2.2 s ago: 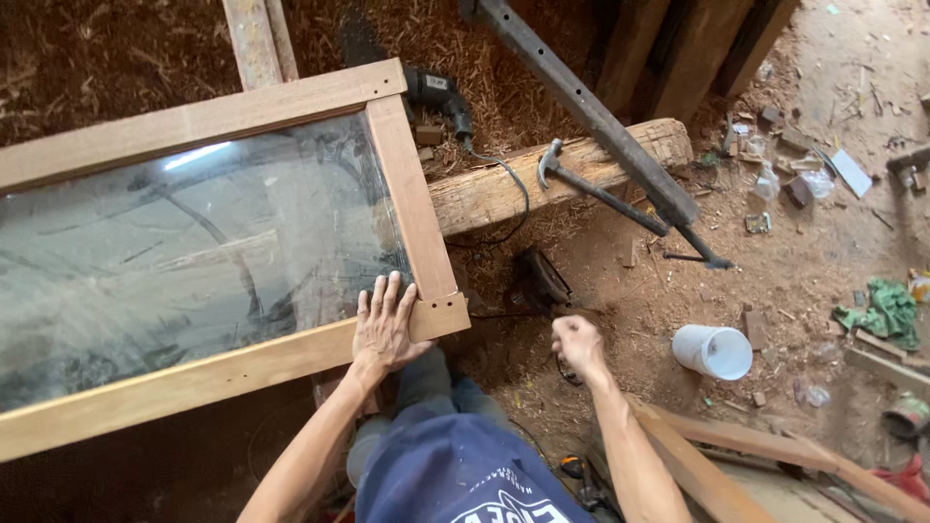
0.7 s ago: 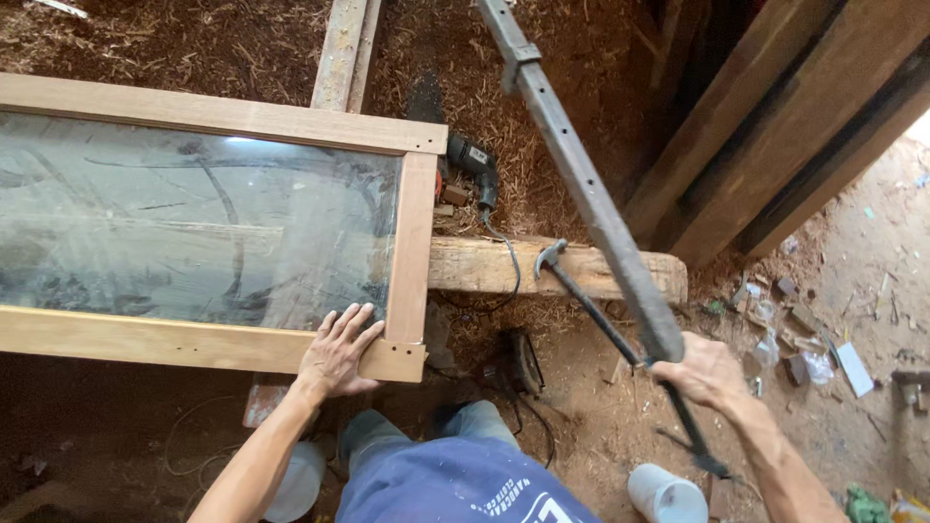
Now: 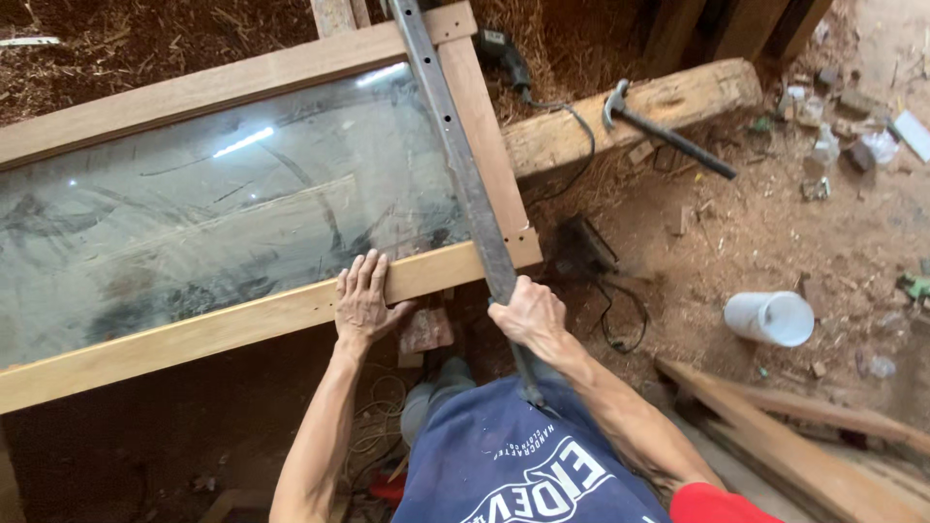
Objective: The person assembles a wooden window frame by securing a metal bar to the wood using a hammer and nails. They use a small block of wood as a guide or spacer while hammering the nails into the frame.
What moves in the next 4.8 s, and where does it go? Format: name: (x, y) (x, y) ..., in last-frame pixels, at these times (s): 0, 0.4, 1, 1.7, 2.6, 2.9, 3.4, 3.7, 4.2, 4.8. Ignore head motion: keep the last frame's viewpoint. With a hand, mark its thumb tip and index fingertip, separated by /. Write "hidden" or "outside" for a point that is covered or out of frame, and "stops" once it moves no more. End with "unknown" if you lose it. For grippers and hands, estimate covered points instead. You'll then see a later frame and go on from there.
long metal bar clamp: (448, 123) (425, 147) (416, 168) (417, 176) (436, 200) (467, 230) (471, 240) (495, 239) (653, 129) (653, 129)
left hand: (413, 303)/(383, 255) (418, 296)/(388, 257) (462, 274)/(418, 238) (469, 290)/(435, 252) (499, 295)/(448, 265) (519, 282)/(475, 251) (526, 266)/(479, 239) (531, 256)/(485, 228) (480, 337)/(461, 324) (476, 451)/(460, 468)
right hand: (498, 304)/(520, 292) (467, 325)/(492, 311) (452, 347)/(481, 323) (469, 361)/(494, 340) (489, 396)/(493, 368) (574, 343)/(570, 343) (557, 359)/(552, 352) (543, 374)/(542, 367) (498, 389)/(506, 370) (411, 342)/(397, 331)

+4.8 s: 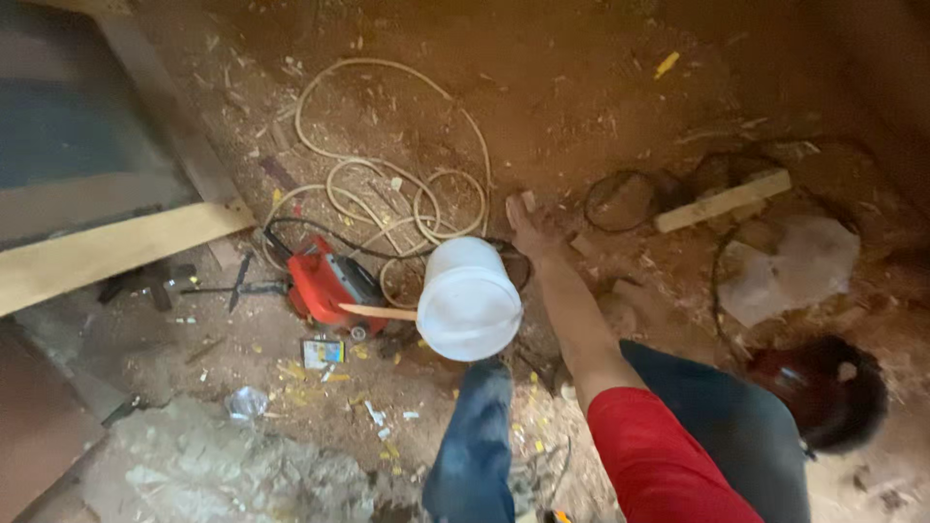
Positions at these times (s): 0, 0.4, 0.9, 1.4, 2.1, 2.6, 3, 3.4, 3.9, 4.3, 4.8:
long metal bar clamp: (883, 341) (883, 341) (883, 341) hidden outside outside outside outside outside outside outside
pale wooden block: (520, 206) outside hidden hidden outside outside outside outside outside outside outside
left hand: (480, 494)/(437, 482) (500, 476)/(473, 453) outside outside outside outside outside outside outside outside outside
right hand: (512, 232)/(513, 199) (583, 344)/(555, 284) outside outside outside/(862, 514) outside/(872, 519) outside outside outside outside (773, 434)/(718, 413)

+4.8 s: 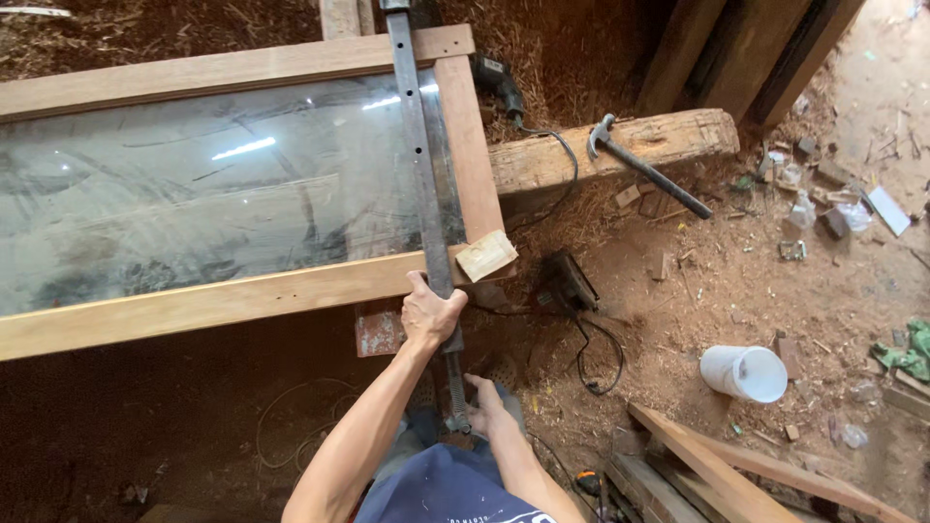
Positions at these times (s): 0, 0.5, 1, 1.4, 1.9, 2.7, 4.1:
long metal bar clamp: (418, 151) (405, 162) (403, 164) (400, 166) (408, 179) (422, 181) (418, 160)
pale wooden block: (485, 256) (485, 256) (485, 256) (485, 256) (478, 254) (474, 306) (474, 317)
right hand: (468, 372)/(457, 384) (528, 402)/(522, 406) (495, 403)/(517, 371) (408, 486)/(406, 455) (469, 273)/(497, 221) (482, 316)/(485, 299) (475, 299)/(467, 299)

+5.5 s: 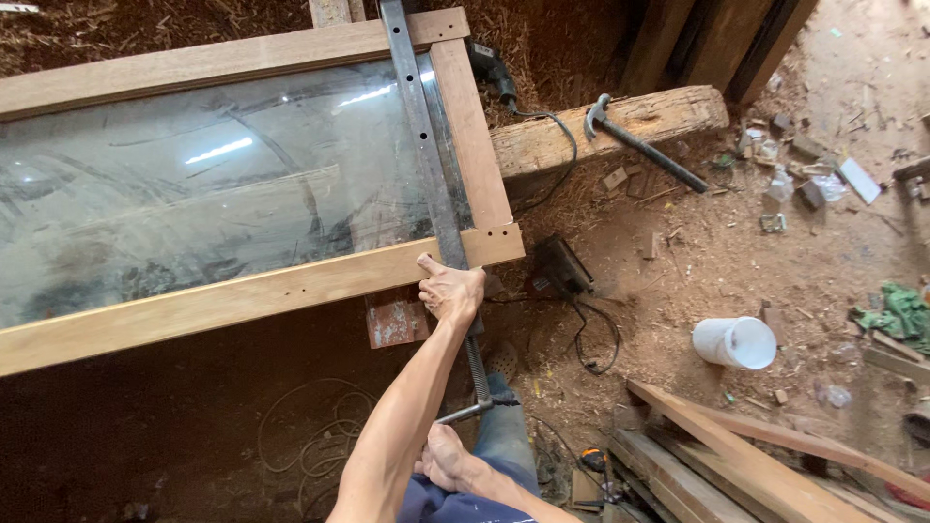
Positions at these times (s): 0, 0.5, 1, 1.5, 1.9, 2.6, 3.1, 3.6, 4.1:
long metal bar clamp: (423, 138) (437, 139) (441, 208) (426, 142) (406, 162) (416, 206) (398, 215) (437, 129) (437, 129)
pale wooden block: hidden hidden hidden (544, 288) (598, 223) (504, 189) stops
claw hammer: (644, 148) (644, 148) (644, 148) (644, 148) (644, 148) (644, 148) (681, 116) (668, 189) (596, 342)
left hand: (476, 271)/(421, 258) (479, 268)/(425, 258) (481, 277)/(427, 262) (483, 299)/(444, 261) (443, 315)/(413, 288) (433, 297)/(388, 282) (420, 298)/(390, 288) (435, 326)/(413, 330) (567, 344)/(536, 333)
right hand: (413, 421)/(397, 427) (502, 295)/(497, 289) (485, 274)/(481, 276) (571, 268)/(565, 276) (637, 202)/(621, 206) (555, 164)/(557, 171) (686, 133)/(701, 108) (650, 198)/(660, 196) (599, 352)/(598, 338)

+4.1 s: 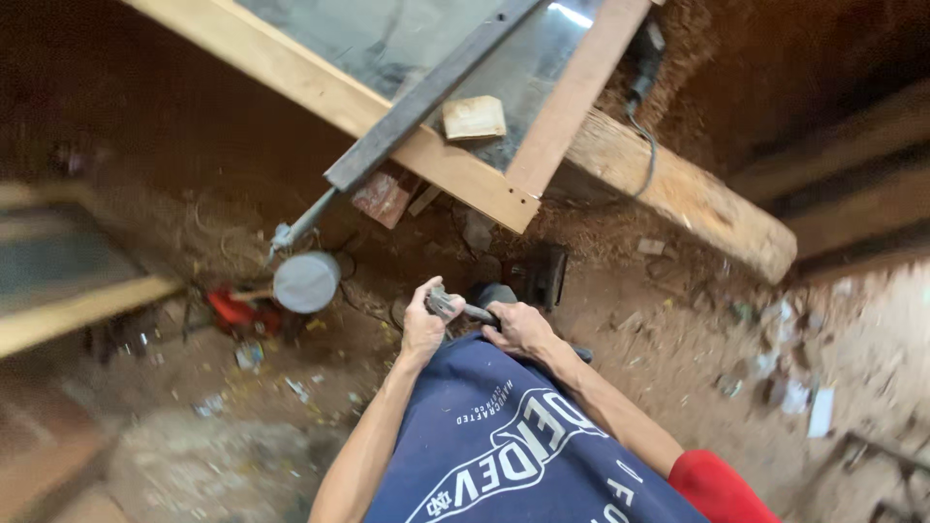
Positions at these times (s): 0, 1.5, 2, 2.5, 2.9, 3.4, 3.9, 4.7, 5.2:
long metal bar clamp: (458, 65) (458, 65) (458, 65) (458, 65) (458, 65) outside outside outside outside
claw hammer: (487, 315) (760, 111) stops
small thin wood scrap: hidden hidden (617, 58) (685, 33) outside hidden hidden hidden hidden
flat reddish wooden slat: hidden hidden hidden hidden hidden outside outside outside (613, 48)
left hand: (461, 303)/(440, 279) (611, 147)/(605, 100) (614, 139)/(608, 92) (606, 134)/(597, 88) (583, 41)/(563, 10) outside outside outside outside/(619, 3)
right hand: (484, 329)/(490, 317) (635, 89)/(634, 75) (615, 64)/(610, 67) (701, 44)/(683, 45) outside outside outside outside outside

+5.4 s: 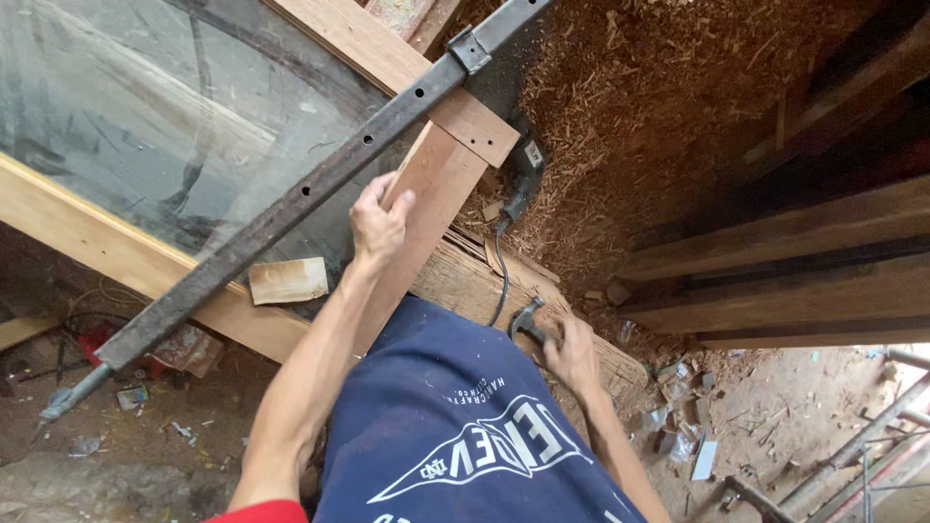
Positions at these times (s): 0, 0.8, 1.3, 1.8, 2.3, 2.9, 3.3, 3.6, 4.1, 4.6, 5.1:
long metal bar clamp: (369, 139) (369, 139) (369, 139) (385, 137) (371, 124) (336, 113) stops
claw hammer: (546, 340) (578, 213) (447, 110) (490, 25) (495, 21) (470, 63) (444, 71) (448, 58) (413, 46) (439, 47) (454, 49)
flat reddish wooden slat: (416, 171) (434, 163) (442, 182) (318, 234) (299, 212) (435, 162) (443, 160) (443, 162) (438, 159) (441, 156) (431, 160)
left hand: (411, 195)/(401, 176) (417, 191)/(400, 166) (399, 211)/(387, 192) (282, 246)/(259, 245) (278, 224)/(259, 221) (410, 171)/(398, 167) (412, 173)/(404, 168) (412, 173)/(400, 164) stops
right hand: (547, 338)/(558, 315) (583, 228)/(582, 213) (466, 124)/(495, 116) (478, 8)/(491, 16) (473, 9)/(486, 18) (496, 88)/(493, 57) (460, 96)/(443, 74) (448, 75)/(434, 60) (430, 82)/(414, 75) (421, 72)/(406, 65) (436, 71)/(421, 59)

